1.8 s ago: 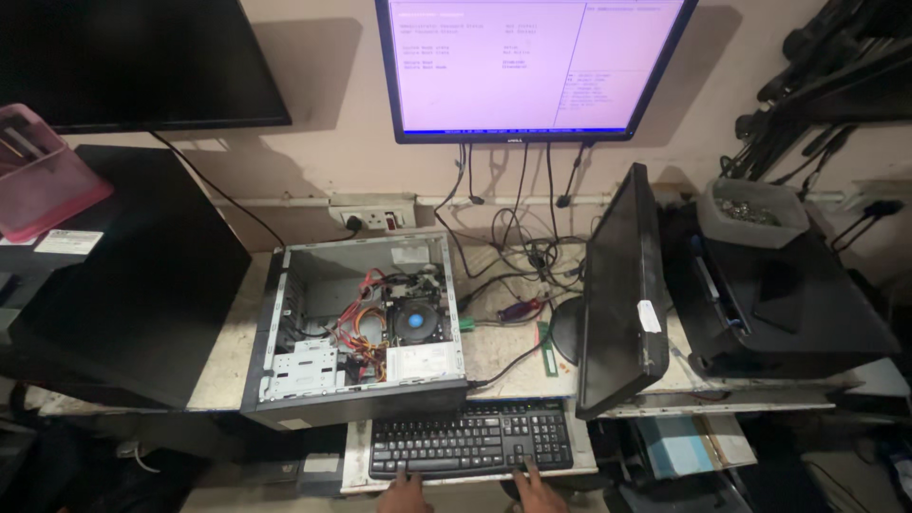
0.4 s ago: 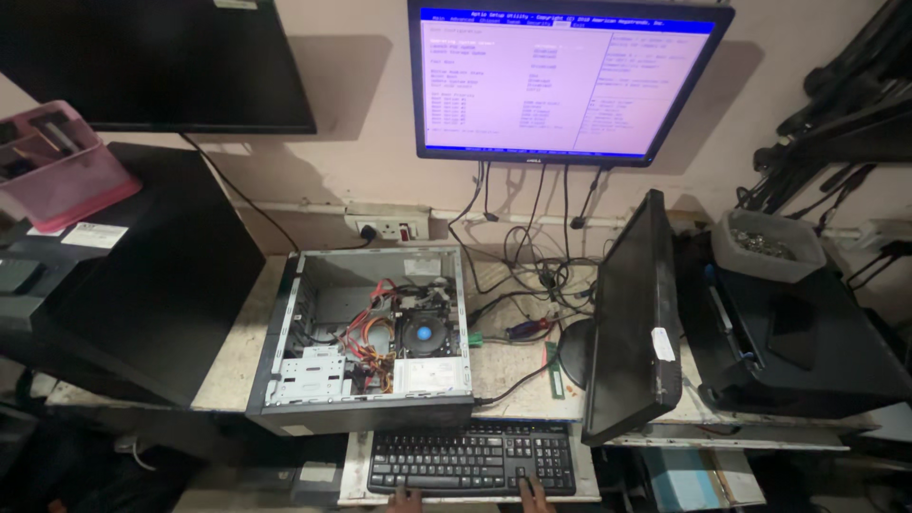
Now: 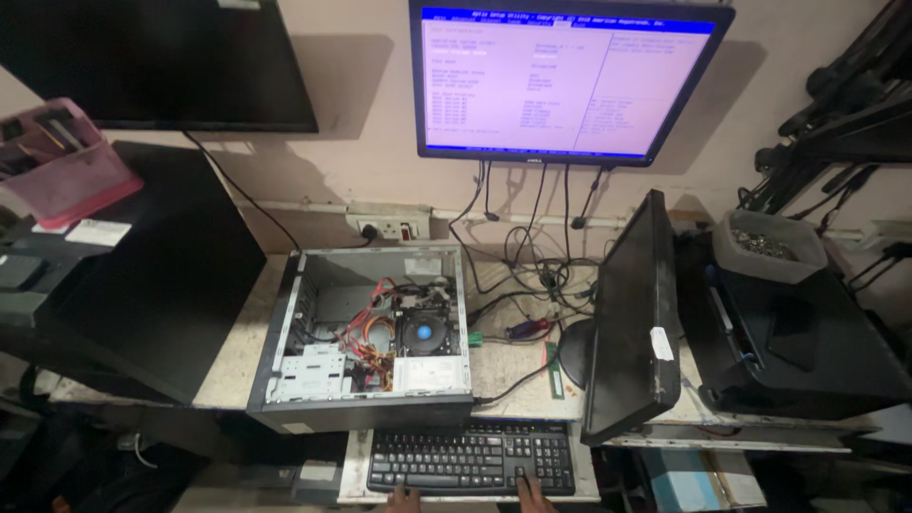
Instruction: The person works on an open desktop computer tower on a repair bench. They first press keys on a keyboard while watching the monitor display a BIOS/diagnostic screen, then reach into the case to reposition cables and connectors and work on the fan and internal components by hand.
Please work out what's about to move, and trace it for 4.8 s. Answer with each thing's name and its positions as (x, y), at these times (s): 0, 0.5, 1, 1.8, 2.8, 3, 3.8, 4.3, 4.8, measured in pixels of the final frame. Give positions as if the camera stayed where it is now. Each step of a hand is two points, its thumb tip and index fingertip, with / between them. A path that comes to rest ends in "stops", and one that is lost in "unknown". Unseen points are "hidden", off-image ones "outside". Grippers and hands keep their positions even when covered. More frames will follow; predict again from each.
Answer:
left hand: (424, 481)/(422, 456) (424, 496)/(420, 467) outside/(418, 476) outside/(418, 473) outside/(416, 485) outside/(417, 482) outside/(416, 482) outside/(419, 476) (427, 496)/(421, 470)
right hand: (497, 509)/(505, 458) outside/(507, 463) outside/(507, 456) (499, 508)/(515, 463) outside/(515, 467) outside/(518, 466) outside/(518, 468) outside/(513, 466) (506, 493)/(506, 462)

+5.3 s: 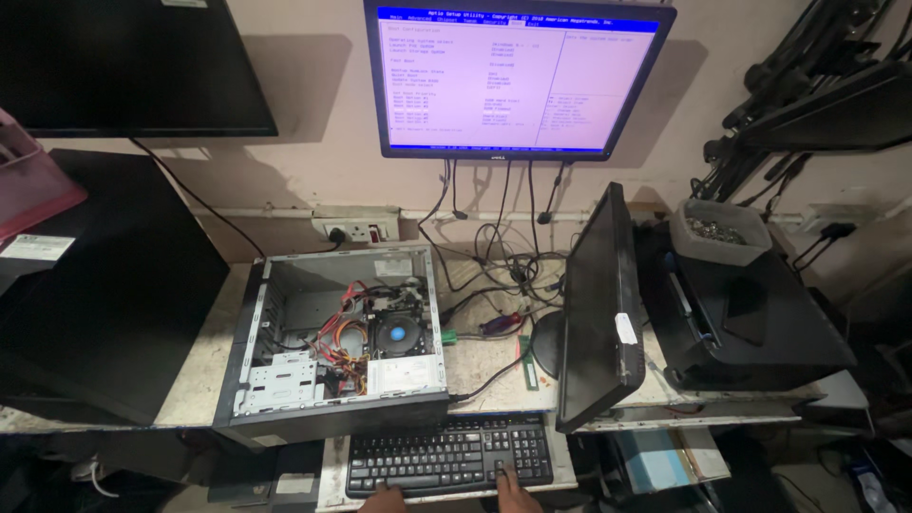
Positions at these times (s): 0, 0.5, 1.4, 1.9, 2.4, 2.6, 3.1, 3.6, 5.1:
left hand: (404, 491)/(399, 483) (407, 496)/(403, 491) (402, 489)/(399, 476) (405, 498)/(398, 480) (404, 490)/(401, 478) (409, 499)/(402, 484) (404, 491)/(399, 481) (426, 414)/(419, 410) (353, 363)/(336, 331)
right hand: (489, 478)/(484, 449) (486, 484)/(486, 458) (476, 509)/(486, 448) (481, 508)/(489, 453) (482, 507)/(490, 453) (482, 509)/(490, 459) (483, 510)/(492, 461) (457, 403)/(458, 399) (424, 354)/(430, 344)

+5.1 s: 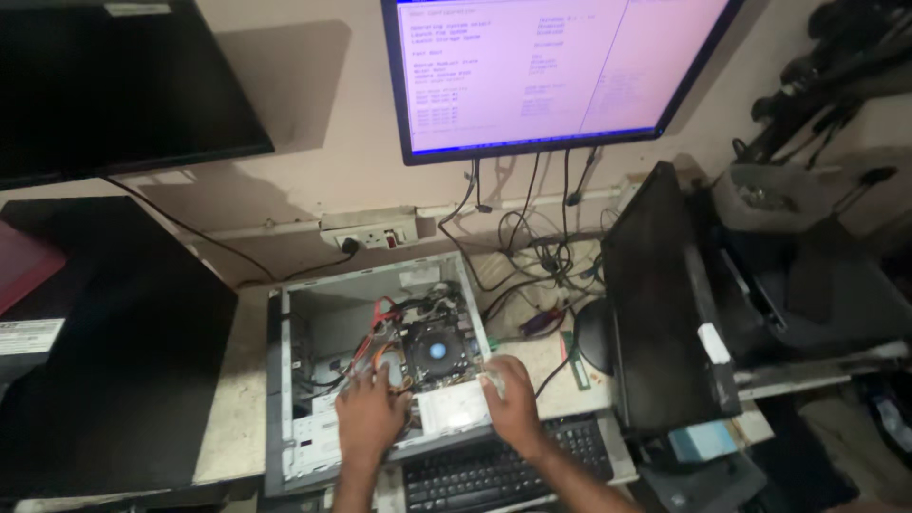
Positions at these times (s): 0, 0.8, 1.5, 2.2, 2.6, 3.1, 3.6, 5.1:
left hand: (407, 397)/(382, 364) (413, 397)/(386, 360) (400, 408)/(383, 374) (408, 404)/(387, 371) (409, 411)/(392, 384) (407, 415)/(391, 386) (406, 418)/(390, 392) (414, 332)/(417, 325)
right hand: (486, 382)/(490, 369) (507, 380)/(504, 400) (521, 379)/(527, 379) (434, 396)/(442, 390) (443, 414)/(452, 408) (440, 411)/(450, 410) (435, 412)/(447, 411) (434, 328)/(439, 306)

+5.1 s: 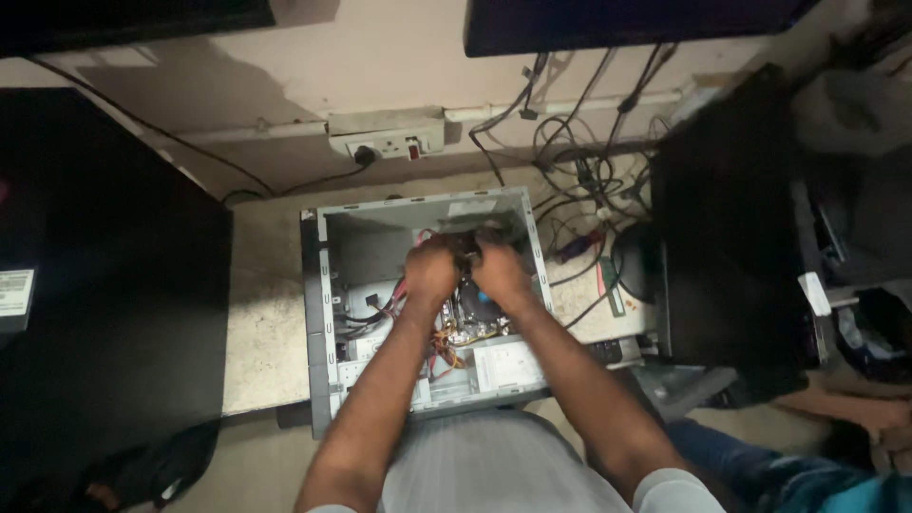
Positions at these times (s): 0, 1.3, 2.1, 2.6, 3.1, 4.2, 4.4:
left hand: (450, 258)/(453, 249) (424, 231)/(419, 229) (444, 289)/(437, 287) (444, 285)/(438, 278) (446, 283)/(438, 274) (448, 281)/(441, 270) (444, 280)/(438, 265)
right hand: (475, 255)/(478, 231) (475, 256)/(475, 231) (488, 300)/(487, 296) stops

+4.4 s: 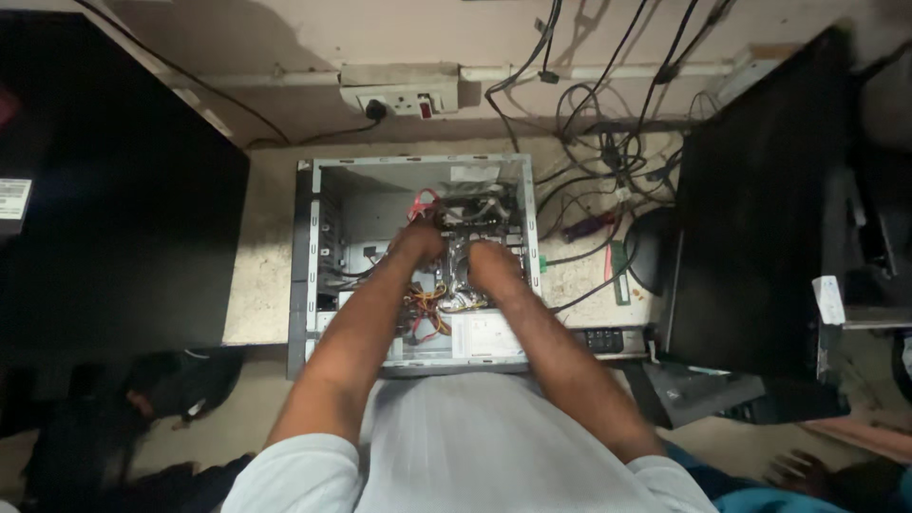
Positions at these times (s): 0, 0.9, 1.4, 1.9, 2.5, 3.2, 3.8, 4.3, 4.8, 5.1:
white power connector with multicoloured wires: (436, 249) (432, 249) (430, 248) (435, 261) (430, 249) (432, 251) (443, 224) (435, 234) (413, 259) (403, 255)
left hand: (439, 247)/(437, 231) (441, 250)/(433, 242) (438, 251)/(432, 247) (433, 253)/(426, 245) (444, 247)/(436, 240) (443, 249)/(435, 240) (437, 236)/(442, 234) (432, 247)/(440, 236) (423, 261)/(423, 258) (413, 259)/(407, 258)
right hand: (478, 271)/(476, 261) (481, 269)/(478, 263) (481, 270)/(478, 264) (478, 270)/(476, 264) (478, 269)/(473, 263) (476, 271)/(473, 265) (476, 272)/(478, 265) (451, 256)/(449, 245) (460, 257)/(460, 244) (460, 257)/(461, 243)

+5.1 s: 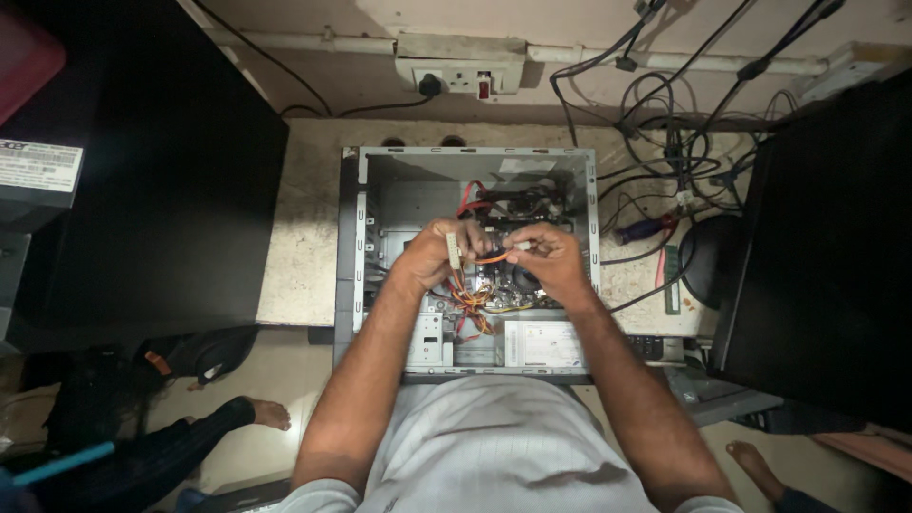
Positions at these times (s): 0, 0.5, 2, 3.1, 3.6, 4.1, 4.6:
white power connector with multicoloured wires: (456, 249) (453, 247) (477, 213) (496, 227) (498, 225) stops
left hand: (469, 256)/(463, 255) (468, 258)/(461, 253) (472, 222)/(482, 216) (485, 236)/(492, 225) (492, 239)/(492, 224) (494, 236)/(495, 226) (497, 231)/(493, 220)

